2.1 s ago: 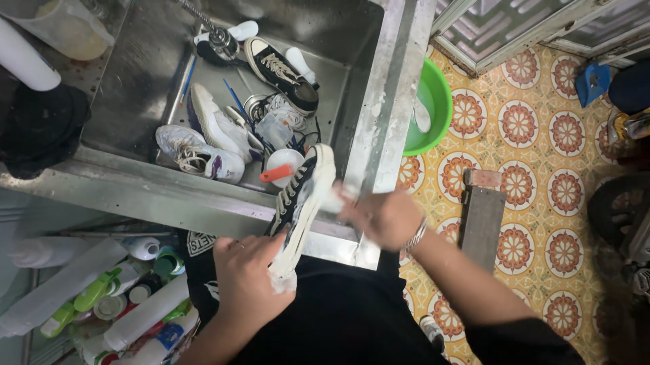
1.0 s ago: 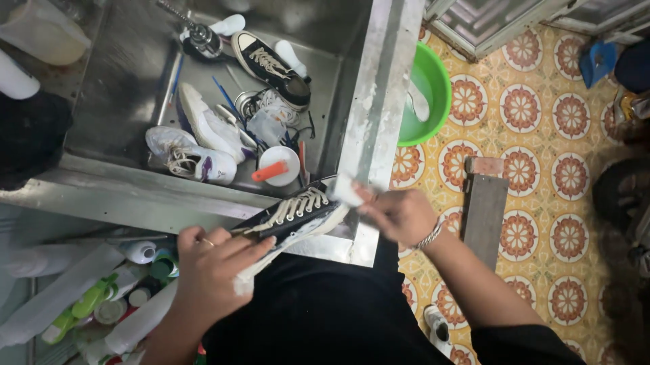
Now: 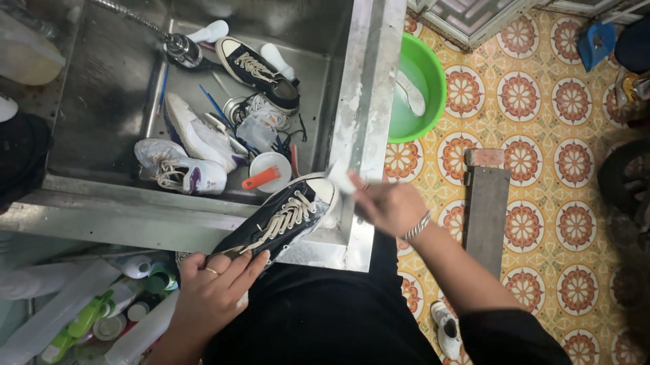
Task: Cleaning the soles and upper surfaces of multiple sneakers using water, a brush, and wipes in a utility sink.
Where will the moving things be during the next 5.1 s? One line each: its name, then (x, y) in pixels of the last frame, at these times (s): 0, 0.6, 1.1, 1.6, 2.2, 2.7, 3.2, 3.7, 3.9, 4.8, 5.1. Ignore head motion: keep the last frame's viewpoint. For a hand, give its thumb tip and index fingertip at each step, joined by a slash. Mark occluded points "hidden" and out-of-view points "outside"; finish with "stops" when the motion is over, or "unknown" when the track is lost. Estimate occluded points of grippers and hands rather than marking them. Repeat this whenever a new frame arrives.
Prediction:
black canvas sneaker with white sole: (276, 223) (270, 222) (278, 234) (275, 196) (264, 217) (258, 214) (258, 219) (261, 221) (260, 221) (290, 206) (275, 196)
white scrub brush: (343, 180) (339, 177) (347, 174) (351, 180) (368, 207) (343, 217) (365, 195) (370, 196) (373, 201) (359, 216) (344, 213)
left hand: (241, 280)/(263, 254) (238, 280)/(259, 254) (236, 274)/(240, 235) (319, 223)/(315, 180) (329, 227)/(332, 198) (336, 218)/(324, 202) (326, 225)/(325, 199) (324, 231)/(324, 202) (325, 224)/(327, 200) (311, 234)/(314, 198) (305, 240)/(309, 203)
right hand: (351, 205)/(344, 180) (348, 204)/(343, 184) (362, 192)/(359, 170) (358, 202)/(358, 177) (370, 220)/(373, 199) (354, 224)/(352, 201) (368, 209)/(363, 187) (372, 207)/(372, 185) (373, 214)/(371, 192) (362, 230)/(361, 204) (349, 228)/(346, 206)

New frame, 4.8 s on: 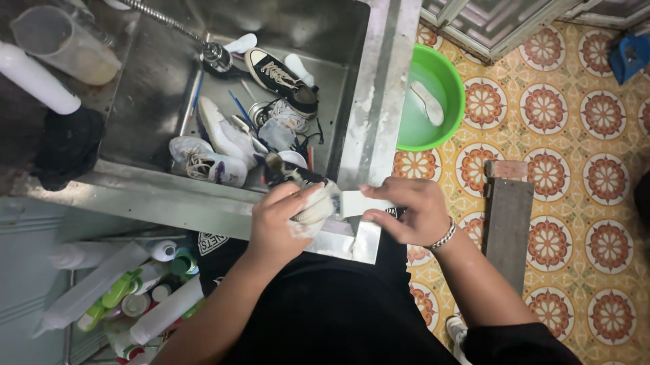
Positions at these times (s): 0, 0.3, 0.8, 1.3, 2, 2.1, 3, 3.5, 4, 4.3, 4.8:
black canvas sneaker with white sole: (300, 191) (287, 184) (280, 178) (278, 181) (278, 177) (280, 183) (277, 182) (274, 188) (267, 185) (267, 186) (256, 206)
white scrub brush: (363, 204) (349, 201) (311, 228) (320, 198) (308, 236) (328, 212) (325, 212) (309, 196) (292, 221) (297, 215) (286, 225)
left hand: (317, 218)/(321, 184) (312, 227)/(318, 191) (307, 224)/(300, 191) (295, 229)/(289, 201) (302, 224)/(255, 185) (304, 226)/(255, 186) (305, 230)/(264, 182) (286, 241)/(270, 203) (280, 236)/(259, 205) (277, 238)/(257, 206) (255, 267)/(241, 237)
right hand: (365, 217)/(365, 193) (353, 216)/(352, 195) (326, 233)/(324, 211) (324, 220)/(322, 200) (324, 242)/(320, 220) (335, 225)/(332, 205) (335, 231)/(330, 213) (310, 214)/(308, 191) (303, 226)/(297, 203) (304, 223)/(299, 200) (296, 235)/(290, 212)

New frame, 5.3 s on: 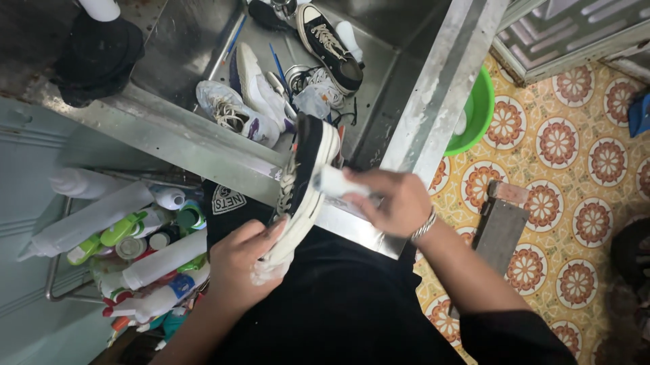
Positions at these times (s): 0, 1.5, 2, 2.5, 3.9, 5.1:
black canvas sneaker with white sole: (303, 188) (273, 180) (344, 184) (346, 182) (355, 197) (361, 195)
white scrub brush: (338, 182) (337, 136) (400, 161) (367, 189) (410, 161) (400, 191)
left hand: (285, 250)/(285, 217) (259, 231)/(246, 188) (313, 224)/(315, 192) (318, 220)/(319, 192) (321, 225)/(317, 204) (327, 226)/(322, 204)
right hand: (341, 209)/(341, 183) (344, 148)/(350, 138) (406, 184)/(410, 162) (388, 202)/(385, 180) (408, 189)/(410, 173) (409, 206)/(410, 193)

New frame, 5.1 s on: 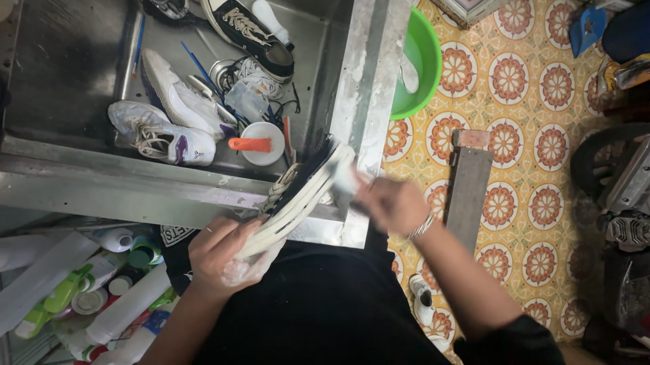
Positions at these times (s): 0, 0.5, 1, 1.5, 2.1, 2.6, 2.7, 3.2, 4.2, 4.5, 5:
white scrub brush: (345, 178) (332, 190) (360, 160) (354, 164) (348, 168) (328, 198) (339, 180) (312, 232) (346, 177) (352, 156) (325, 193)
left hand: (273, 239)/(258, 220) (274, 242)/(259, 226) (276, 247)/(264, 230) (274, 247)/(263, 231) (279, 246)/(264, 231) (280, 242)/(268, 228) (284, 241)/(271, 226) (293, 245)/(279, 221) (287, 242)/(275, 221) (282, 239)/(269, 221) (274, 242)/(266, 224)
right hand: (357, 192)/(355, 178) (350, 203)/(350, 196) (365, 184)/(367, 189) (365, 183)/(361, 168) (361, 186)/(363, 186) (348, 210)/(341, 198) (352, 198)/(346, 175) (335, 243)/(334, 235) (352, 203)/(343, 183) (359, 183)/(358, 171) (347, 204)/(339, 191)

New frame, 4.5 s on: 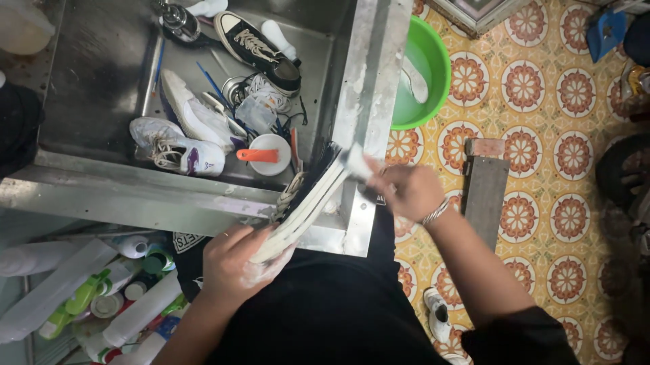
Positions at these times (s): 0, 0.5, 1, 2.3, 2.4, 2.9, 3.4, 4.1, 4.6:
black canvas sneaker with white sole: (305, 205) (305, 202) (309, 187) (279, 190) (281, 193) (275, 195) (301, 175) (256, 184) (195, 186)
white scrub brush: (357, 164) (337, 198) (369, 149) (382, 222) (378, 228) (381, 216) (362, 198) (295, 216) (243, 178)
left hand: (287, 244)/(274, 226) (279, 247)/(272, 229) (291, 226)/(301, 175) (338, 215)/(338, 176) (343, 215)/(341, 176) (342, 218)/(336, 173) (319, 206)/(296, 188) (276, 230)/(247, 212) (218, 229)/(169, 230)
right hand: (364, 190)/(363, 179) (352, 211)/(344, 198) (369, 167)/(365, 145) (368, 231)/(368, 205) (369, 228)/(367, 202) (366, 224)/(369, 199) (357, 207)/(361, 184) (301, 227)/(299, 199) (269, 189)/(269, 162)

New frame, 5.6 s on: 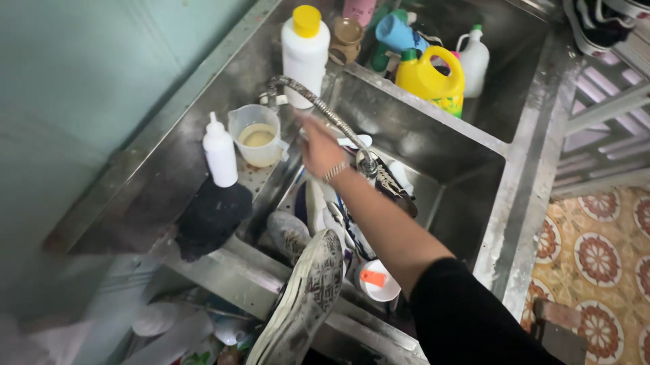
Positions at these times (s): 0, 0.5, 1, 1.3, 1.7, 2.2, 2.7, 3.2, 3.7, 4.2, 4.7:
black canvas sneaker with white sole: hidden hidden (280, 293) (284, 302) (293, 287) (339, 232) (349, 182) (360, 165) (368, 161) (372, 152) (389, 150)
right hand: (305, 146)/(294, 115) (366, 170)/(360, 164) (359, 169)/(360, 176) (381, 200)/(390, 191) (641, 273)/(635, 273) unknown

